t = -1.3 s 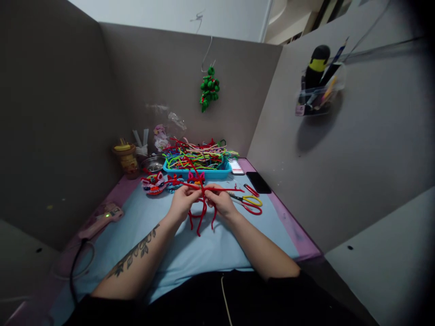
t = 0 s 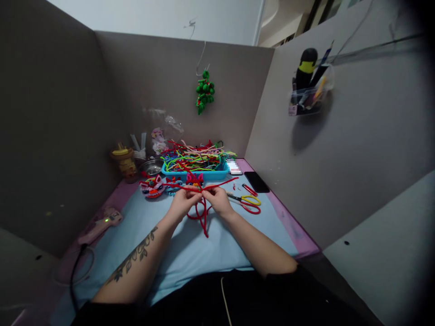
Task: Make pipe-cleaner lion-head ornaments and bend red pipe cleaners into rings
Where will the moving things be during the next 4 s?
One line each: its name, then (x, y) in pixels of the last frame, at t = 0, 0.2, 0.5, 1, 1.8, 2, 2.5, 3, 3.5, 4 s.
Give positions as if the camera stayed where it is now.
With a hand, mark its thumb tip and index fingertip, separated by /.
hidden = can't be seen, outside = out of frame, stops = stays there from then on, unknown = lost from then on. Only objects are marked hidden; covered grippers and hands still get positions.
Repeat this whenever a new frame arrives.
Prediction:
twisted red pipe cleaners: (202, 192) (211, 185) (206, 193) (202, 197) (187, 187) (189, 188) (193, 195) (198, 197) stops
left hand: (204, 195)/(201, 193) (199, 195)/(196, 198) (203, 197)/(202, 193) (205, 200)/(202, 204) (188, 184)/(185, 190) (191, 187)/(187, 192) (193, 193)/(188, 199) (200, 199)/(195, 203) stops
right hand: (202, 191)/(203, 192) (211, 185)/(210, 187) (207, 194)/(206, 196) (203, 199)/(204, 198) (202, 198)/(198, 195) (203, 196)/(203, 199) (212, 194)/(209, 195) (203, 203)/(197, 202) (204, 201)/(199, 200) (203, 199)/(198, 198)

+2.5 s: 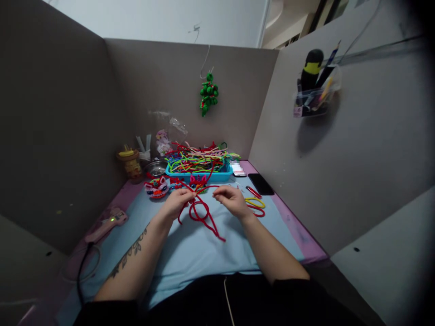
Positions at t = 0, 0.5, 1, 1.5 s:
left hand: (197, 194)/(191, 200) (203, 200)/(199, 204) stops
right hand: (216, 195)/(212, 196) (206, 204)/(200, 203) (207, 202)/(202, 201) (207, 200)/(202, 198)

